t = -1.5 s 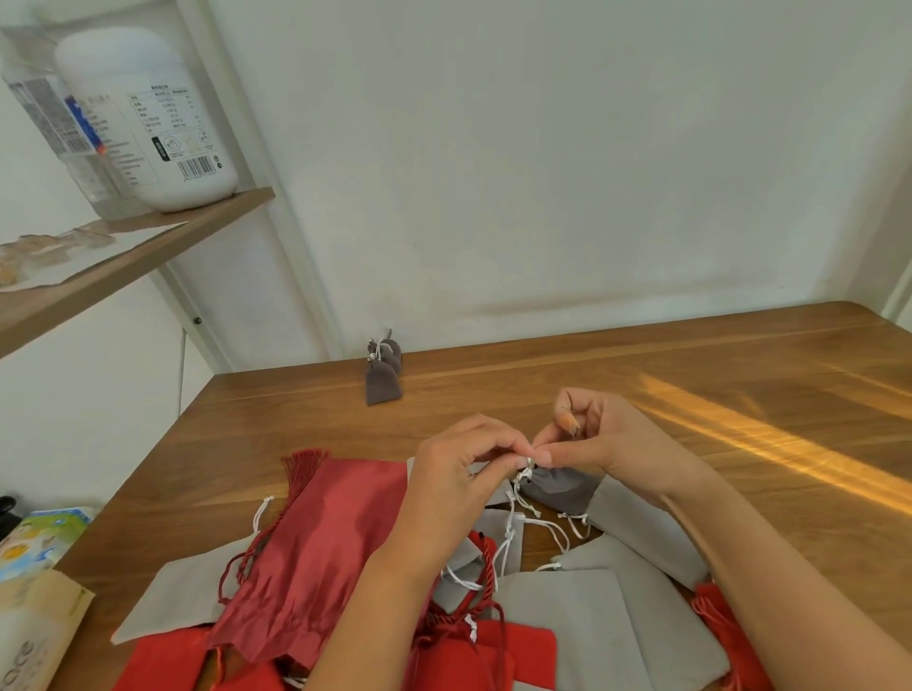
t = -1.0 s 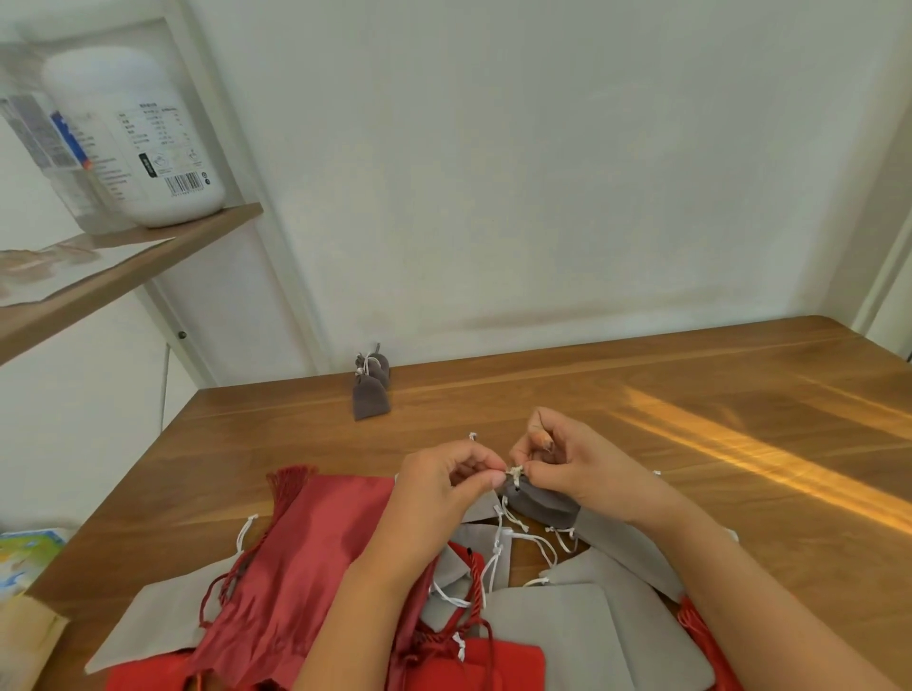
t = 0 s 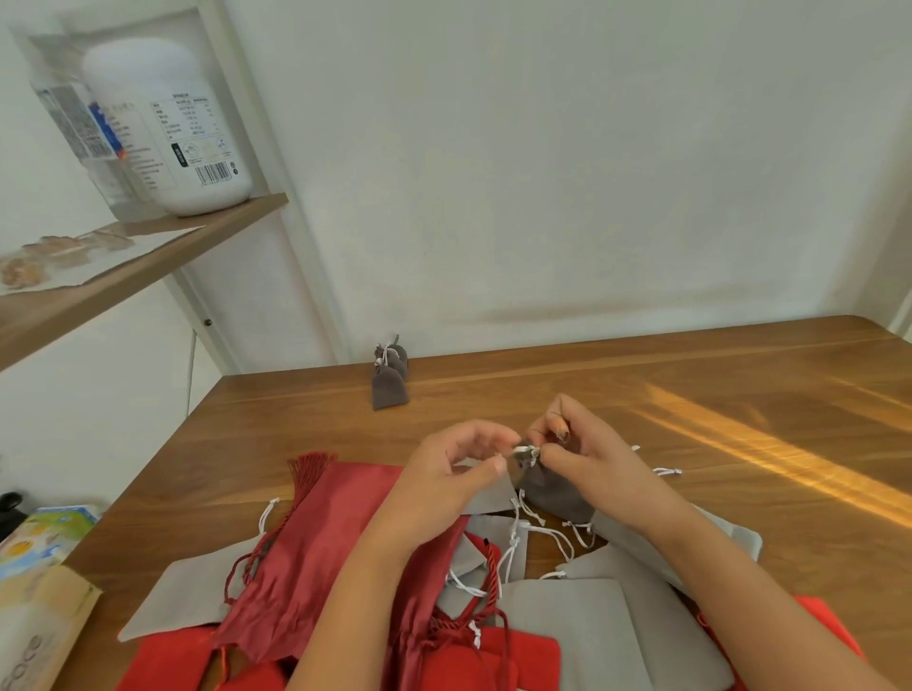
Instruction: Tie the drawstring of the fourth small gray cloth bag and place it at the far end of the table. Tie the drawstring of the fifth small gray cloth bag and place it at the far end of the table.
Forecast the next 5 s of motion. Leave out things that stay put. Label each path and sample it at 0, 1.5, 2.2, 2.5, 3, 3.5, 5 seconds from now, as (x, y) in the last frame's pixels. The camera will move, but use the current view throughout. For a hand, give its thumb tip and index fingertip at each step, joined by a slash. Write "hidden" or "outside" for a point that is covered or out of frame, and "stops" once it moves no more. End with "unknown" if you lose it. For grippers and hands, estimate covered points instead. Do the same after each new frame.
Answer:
small dark gray drawstring bag: (532, 466) (385, 401) (395, 407) (387, 408) (375, 404) stops
small dark gray drawstring bag: (561, 497) (561, 497) (551, 478) (555, 482) (559, 434) (514, 450) (554, 497)
left hand: (502, 462)/(520, 445) (363, 403)/(373, 402) (428, 384)/(378, 391) (414, 390)/(379, 389) (499, 384)/(487, 417) (479, 401)/(502, 401) (549, 461)/(548, 492)
right hand: (539, 451)/(555, 443) (513, 467)/(529, 433) (508, 481)/(528, 434) (538, 478)/(538, 456) (549, 416)/(553, 382) (535, 419)/(520, 399) (527, 445)/(521, 419)

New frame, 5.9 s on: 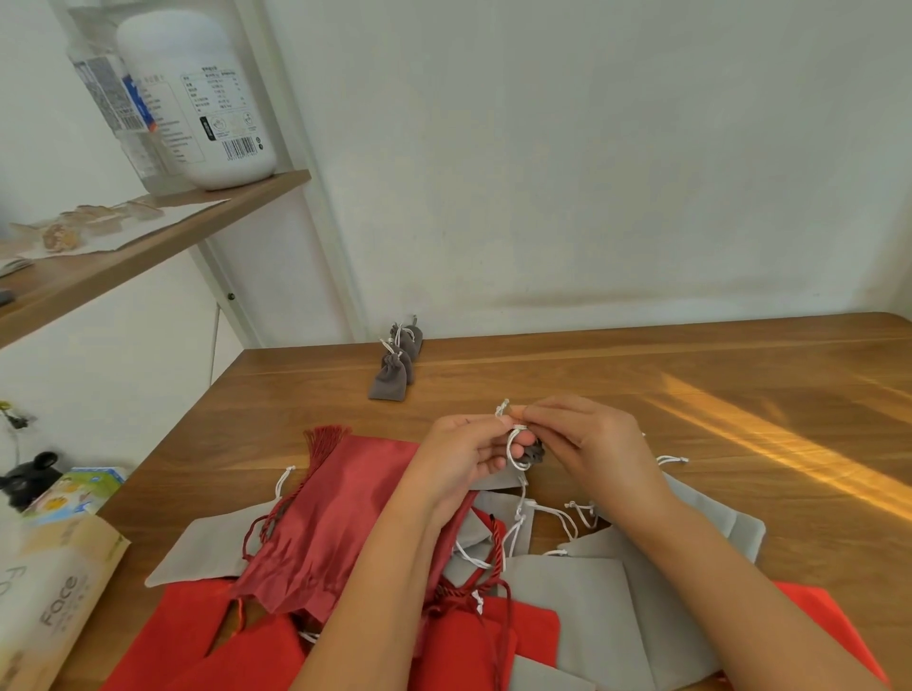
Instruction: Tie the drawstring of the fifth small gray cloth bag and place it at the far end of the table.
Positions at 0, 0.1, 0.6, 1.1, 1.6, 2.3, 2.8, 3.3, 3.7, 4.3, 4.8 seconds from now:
small dark gray drawstring bag: (532, 450) (528, 454) (534, 453) (515, 430) (518, 420) (521, 437) (531, 403) (511, 423) (505, 477) (547, 474) (547, 462)
left hand: (514, 421)/(531, 426) (510, 420)/(528, 424) (511, 424)/(533, 429) (513, 429)/(512, 410) (512, 437)/(512, 423) (520, 414)/(520, 407) (494, 398)/(495, 409) (480, 383)/(481, 397) (505, 413)/(508, 433) (526, 447)/(526, 457) (533, 446)/(532, 447)
right hand: (530, 430)/(513, 409) (528, 432)/(507, 410) (539, 424)/(527, 411) (523, 436)/(521, 417) (527, 454)/(525, 431) (528, 429)/(514, 412) (568, 393)/(553, 394) (554, 396)/(539, 400) (528, 413)/(518, 420) (522, 418)/(511, 410) (521, 418)/(505, 412)

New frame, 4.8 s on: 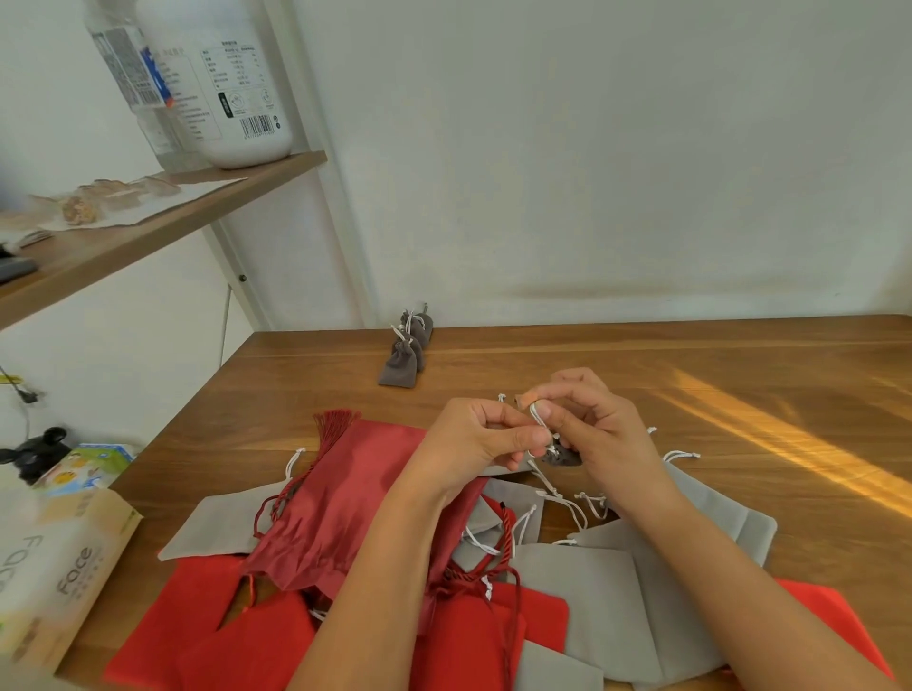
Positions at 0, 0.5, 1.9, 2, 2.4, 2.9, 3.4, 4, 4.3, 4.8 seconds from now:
small dark gray drawstring bag: (561, 452) (549, 436) hidden hidden (548, 436) (546, 449) (545, 449) (554, 426) (573, 438) (581, 426)
left hand: (547, 436)/(546, 437) (533, 410)/(538, 420) (521, 404)/(521, 426) (519, 401)/(520, 423) (547, 438)/(545, 415) (536, 417)/(537, 411) (545, 415)/(546, 396) (524, 411)/(524, 415) (534, 425)/(532, 431) (561, 418)/(561, 431)
right hand: (537, 407)/(520, 400) (538, 407)/(538, 372) (520, 431)/(517, 430) (519, 431)/(516, 431) (545, 416)/(560, 421) (545, 413)/(564, 417) (554, 403)/(592, 400) (560, 399)/(589, 395) (583, 404)/(585, 406) (588, 406)/(586, 406)

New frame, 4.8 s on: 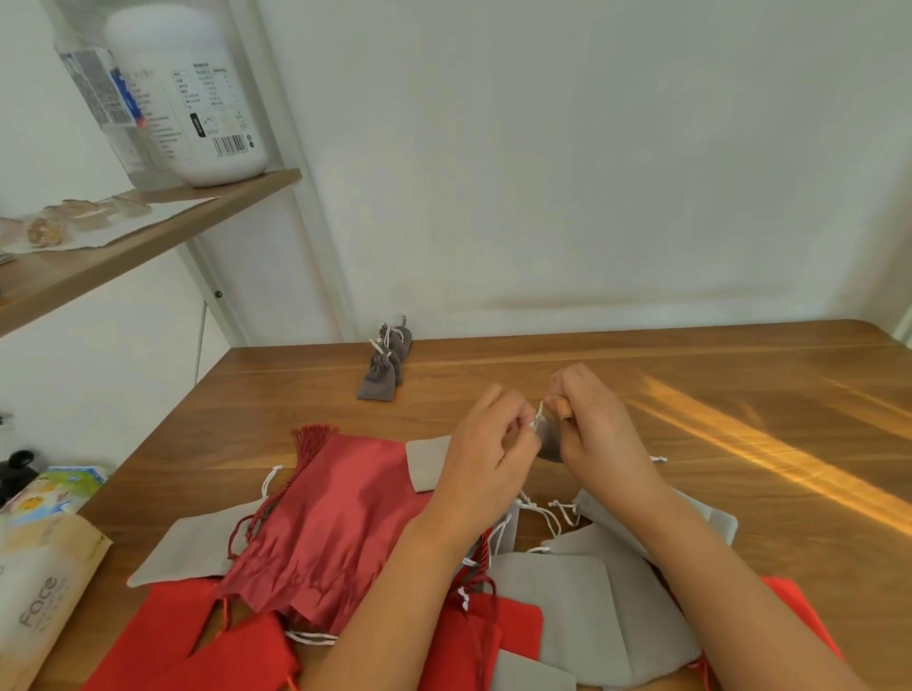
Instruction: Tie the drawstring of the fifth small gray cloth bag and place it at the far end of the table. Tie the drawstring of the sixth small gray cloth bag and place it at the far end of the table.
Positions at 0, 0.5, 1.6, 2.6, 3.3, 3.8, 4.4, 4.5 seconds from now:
small dark gray drawstring bag: (550, 436) (535, 408) (362, 384) (369, 400) stops
small light gray drawstring bag: (432, 462) (432, 462) (432, 462) (432, 462) (477, 449) (480, 423) (494, 414) (494, 410)
left hand: (533, 428)/(532, 441) (510, 395)/(515, 373) (347, 379)/(347, 376) (419, 381)/(413, 390) (486, 381)/(478, 392) (451, 366)/(448, 368) (449, 375)/(453, 371) (442, 369)/(453, 361)
right hand: (560, 415)/(557, 415) (565, 389)/(582, 400) (511, 457)/(505, 417) (516, 448)/(505, 427) (508, 444)/(500, 428) (508, 418)/(519, 451) (528, 404)/(515, 413) (529, 404)/(515, 412)

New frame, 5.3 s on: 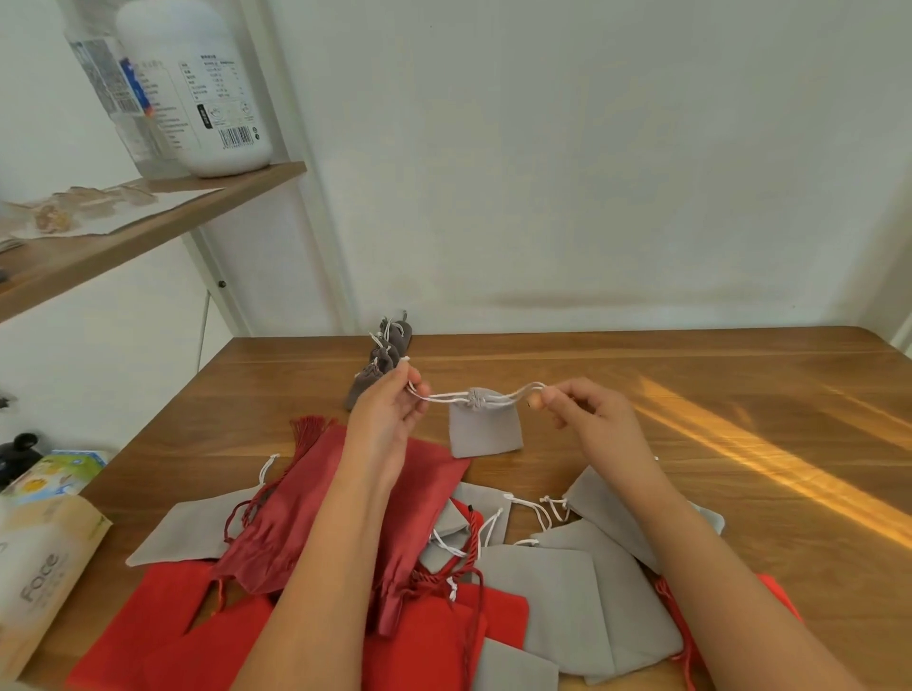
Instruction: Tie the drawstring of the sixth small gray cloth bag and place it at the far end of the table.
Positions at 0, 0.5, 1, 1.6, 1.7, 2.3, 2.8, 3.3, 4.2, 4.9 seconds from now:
small light gray drawstring bag: (484, 423) (519, 461) (512, 471) (517, 503) (517, 501) (506, 481) (526, 444) (517, 444) (516, 455) (506, 447)
left hand: (407, 363)/(420, 378) (483, 386)/(491, 421) (484, 386)/(494, 419) (524, 475)/(508, 494) (531, 463)/(507, 491) (506, 428)/(519, 453) (530, 443)/(533, 464) (515, 430)/(531, 445) (508, 449)/(512, 438) (517, 429)/(515, 423)
right hand: (545, 392)/(532, 406) (554, 382)/(557, 406) (552, 428)/(567, 447) (504, 430)/(507, 456) (502, 427)/(506, 453) (526, 470)/(521, 436) (559, 437)/(543, 436) (523, 430)/(521, 424) (515, 467)/(517, 453) (520, 442)/(509, 431)

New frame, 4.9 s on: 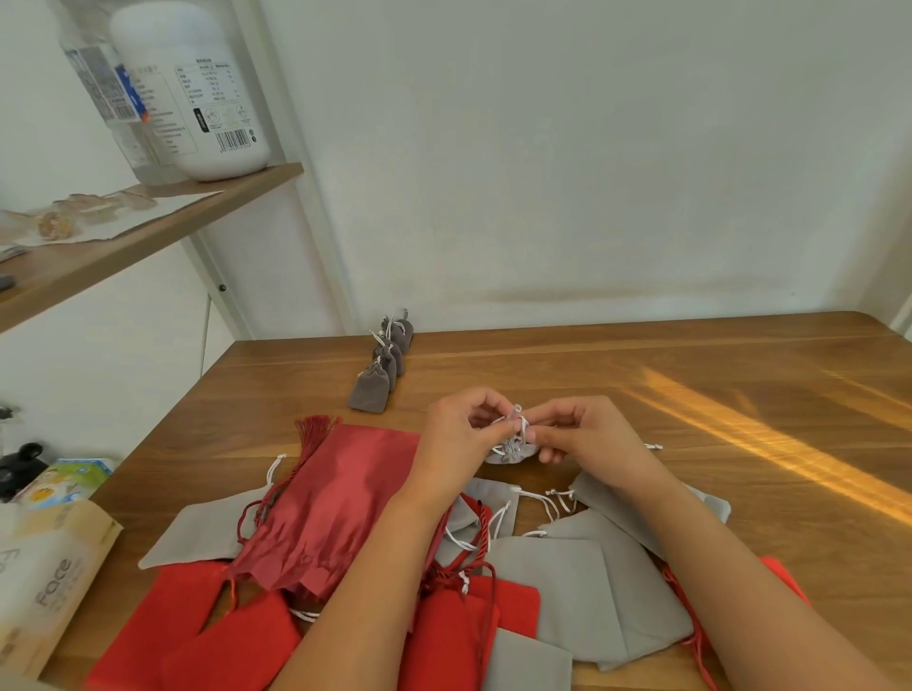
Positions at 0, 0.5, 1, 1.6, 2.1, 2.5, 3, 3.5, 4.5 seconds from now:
small light gray drawstring bag: (512, 440) (535, 408) (526, 391) (512, 419) (535, 451) (544, 452) (527, 420) (516, 412) (513, 463)
left hand: (522, 421)/(519, 415) (498, 413)/(504, 423) (477, 375)/(489, 385) (472, 369)/(489, 384) (525, 427)/(539, 439) (509, 399)/(513, 425) (504, 414)/(512, 408) (504, 415)/(477, 404) (511, 405)/(515, 392)
right hand: (525, 434)/(514, 424) (570, 397)/(565, 391) (549, 393)/(538, 388) (550, 394)/(548, 387) (533, 389)/(509, 387) (521, 418)/(506, 382) (531, 402)/(518, 394) (523, 397)/(525, 414) (522, 414)/(544, 403)

